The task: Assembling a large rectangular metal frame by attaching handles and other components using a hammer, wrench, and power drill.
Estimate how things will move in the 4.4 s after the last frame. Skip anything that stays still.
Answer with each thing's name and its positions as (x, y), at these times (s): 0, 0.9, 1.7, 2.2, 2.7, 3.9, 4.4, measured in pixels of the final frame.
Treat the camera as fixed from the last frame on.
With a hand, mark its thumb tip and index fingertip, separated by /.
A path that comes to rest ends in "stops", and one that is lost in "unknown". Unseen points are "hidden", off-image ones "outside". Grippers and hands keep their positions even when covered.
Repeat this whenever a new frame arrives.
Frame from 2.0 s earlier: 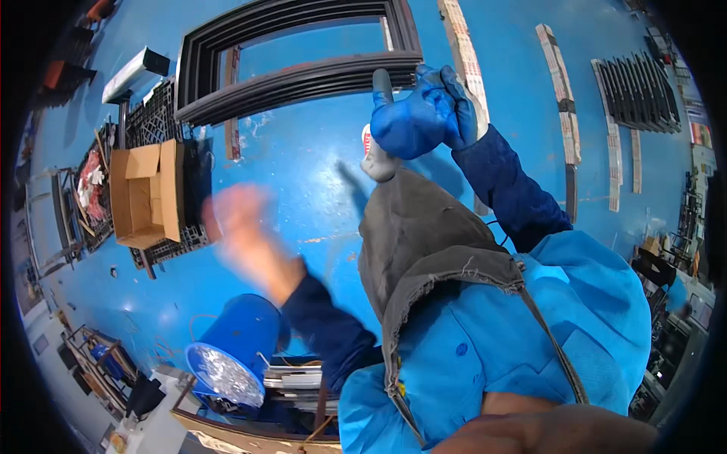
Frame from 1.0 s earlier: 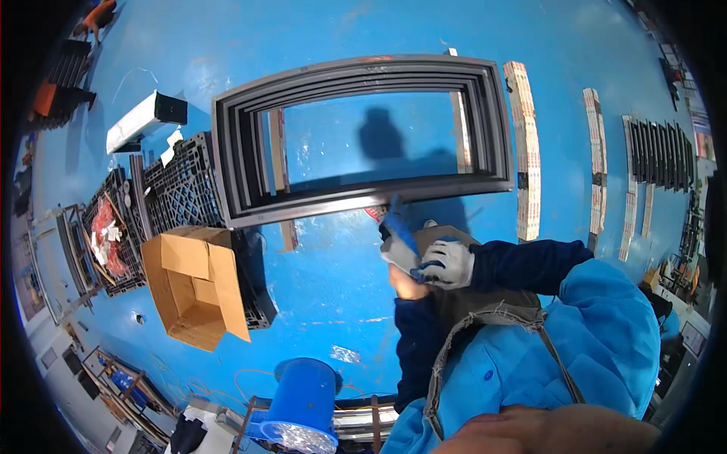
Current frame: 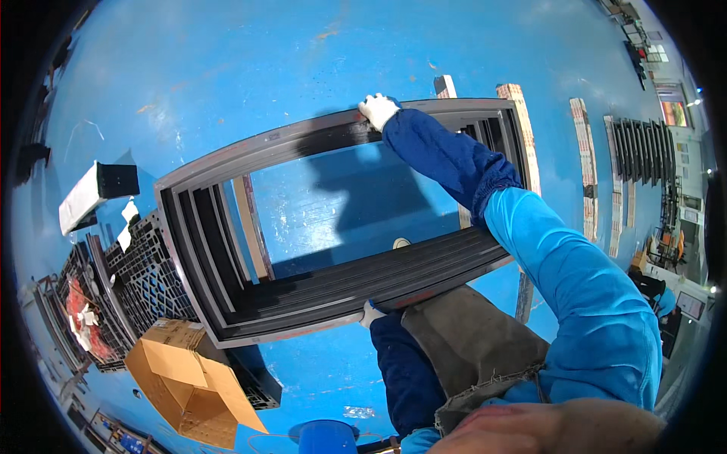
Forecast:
large dark gray rectangular metal frame: (346, 216) (607, 332) (622, 436) outside outside outside outside
left hand: (379, 301)/(373, 301) (544, 240)/(546, 210) (651, 369)/(652, 356) (598, 451)/(607, 448) outside outside outside
right hand: (364, 120)/(358, 110) (651, 392)/(664, 388) outside outside outside (497, 453)/(495, 449) outside

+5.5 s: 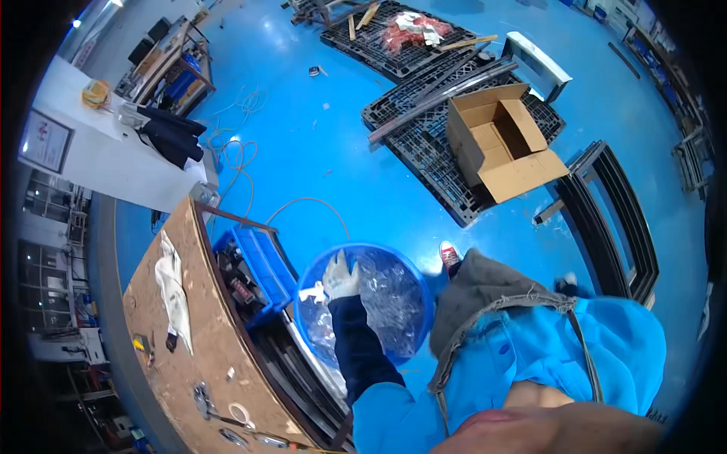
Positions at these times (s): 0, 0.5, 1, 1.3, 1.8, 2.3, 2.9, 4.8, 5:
bunch of long gray metal strips: hidden hidden hidden hidden hidden hidden outside outside (259, 16)
left hand: (362, 268)/(346, 255) (341, 236)/(331, 235) (275, 101)/(271, 98) (267, 72)/(265, 72) (242, 52)/(242, 53) (250, 38)/(251, 39) (261, 19)/(263, 20) (252, 12)/(253, 15) (237, 19)/(238, 28)
right hand: (556, 279)/(558, 283) (369, 102)/(376, 103) (420, 122)/(428, 123) (353, 56)/(358, 60) (310, 28)/(312, 31) (310, 9)/(312, 12) (313, 8)/(324, 8) (237, 27)/(241, 31) (236, 33)/(239, 38)

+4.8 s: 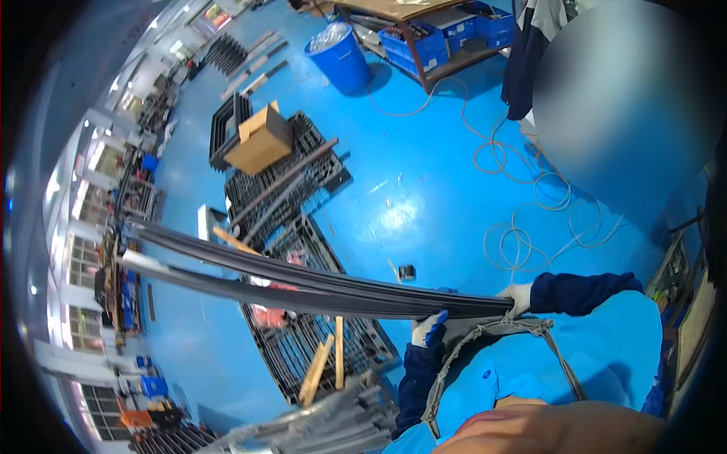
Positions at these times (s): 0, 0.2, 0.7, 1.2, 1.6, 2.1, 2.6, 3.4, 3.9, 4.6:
bunch of long gray metal strips: (329, 289) (345, 127) (375, 27) (328, 14) (297, 17) (294, 4) outside outside outside outside
left hand: (439, 316)/(436, 297) (424, 196)/(425, 178) (387, 89)/(388, 86) (303, 114)/(307, 118) (277, 78)/(279, 79) (262, 68)/(264, 71) (272, 45)/(274, 46) (319, 3)/(322, 3) outside outside
right hand: (508, 316)/(496, 302) (486, 256)/(474, 235) (451, 106)/(452, 91) (371, 48)/(372, 44) (329, 43)/(338, 39) (312, 29)/(321, 25) (320, 13)/(328, 9) outside outside outside

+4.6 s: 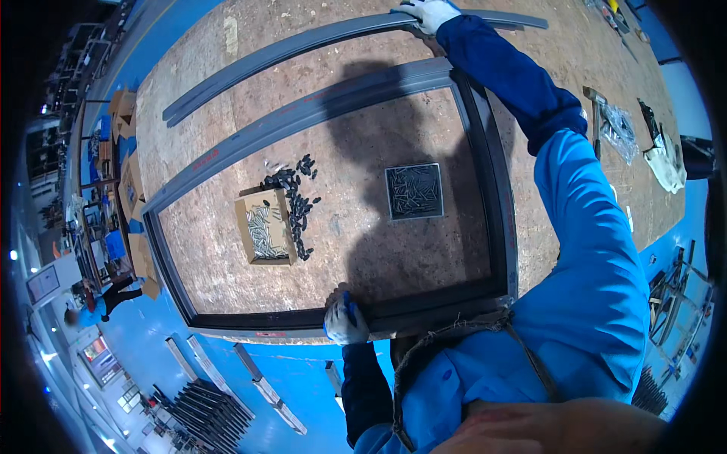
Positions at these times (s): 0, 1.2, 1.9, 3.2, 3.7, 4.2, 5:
bunch of long gray metal strips: (346, 31) (287, 328) stops
single long gray metal strip: hidden (337, 306) (324, 296) (334, 299) (341, 304) (353, 292) (372, 292)
left hand: (352, 303)/(345, 293) (308, 311)/(304, 296) (323, 311)/(313, 295) (312, 302)/(308, 290) (322, 320)/(311, 290) (322, 314)/(308, 289) (340, 319)/(325, 297)
right hand: (412, 26)/(400, 9) (362, 313)/(357, 293) (378, 296)/(376, 282) (363, 297)/(380, 288) (348, 304)/(367, 299) (345, 301)/(363, 297) (586, 141)/(596, 131)

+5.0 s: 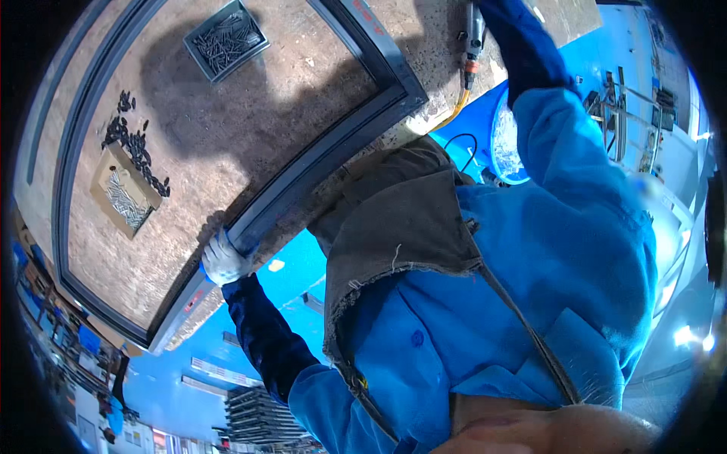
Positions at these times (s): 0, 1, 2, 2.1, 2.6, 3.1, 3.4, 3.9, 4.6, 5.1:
single long gray metal strip: (267, 195) (247, 215) (225, 237) (221, 240) (238, 221) (253, 205) (258, 204) (257, 203) (248, 216) (248, 215)
mallet with metal handle: hidden hidden (276, 123) (275, 125) (243, 189) (282, 129) (315, 68) (389, 86) (278, 229) (295, 215)
left hand: (254, 244)/(220, 230) (241, 237)/(227, 219) (264, 218)/(233, 207) (261, 219)/(234, 209) (265, 230)/(236, 209) (259, 234)/(233, 219) (248, 236)/(230, 216) (231, 231)/(222, 216) (253, 229)/(233, 214) (238, 222)/(232, 216)
right hand: outside outside (351, 101)/(332, 93) (348, 103)/(333, 99) (325, 143)/(325, 138) (355, 99)/(338, 91) (404, 76)/(396, 68) (456, 109)/(446, 83) (380, 203)/(403, 172) (406, 181)/(387, 159)

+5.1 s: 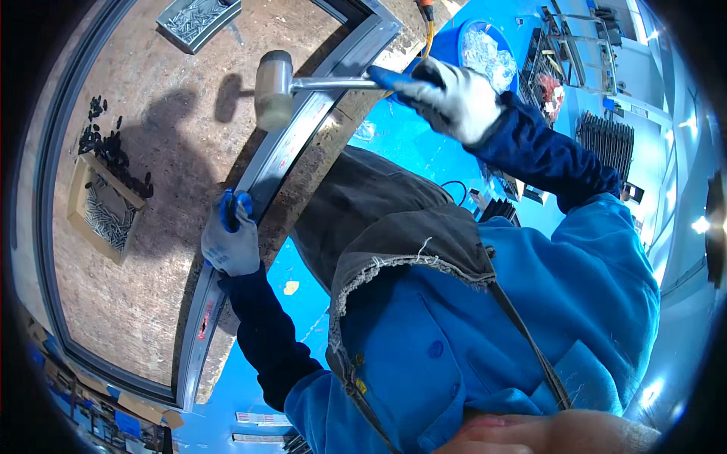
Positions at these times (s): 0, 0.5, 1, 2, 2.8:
mallet with metal handle: (320, 85) (384, 33) (256, 68) (241, 42) (312, 24)
left hand: (238, 197)/(229, 194) (242, 190)/(232, 186) (242, 187)/(232, 182) (283, 177)/(244, 163) (266, 186)/(254, 175)
right hand: (415, 91)/(391, 69) (433, 61)/(422, 42) (324, 73)/(320, 64) (338, 28)/(333, 23) outside

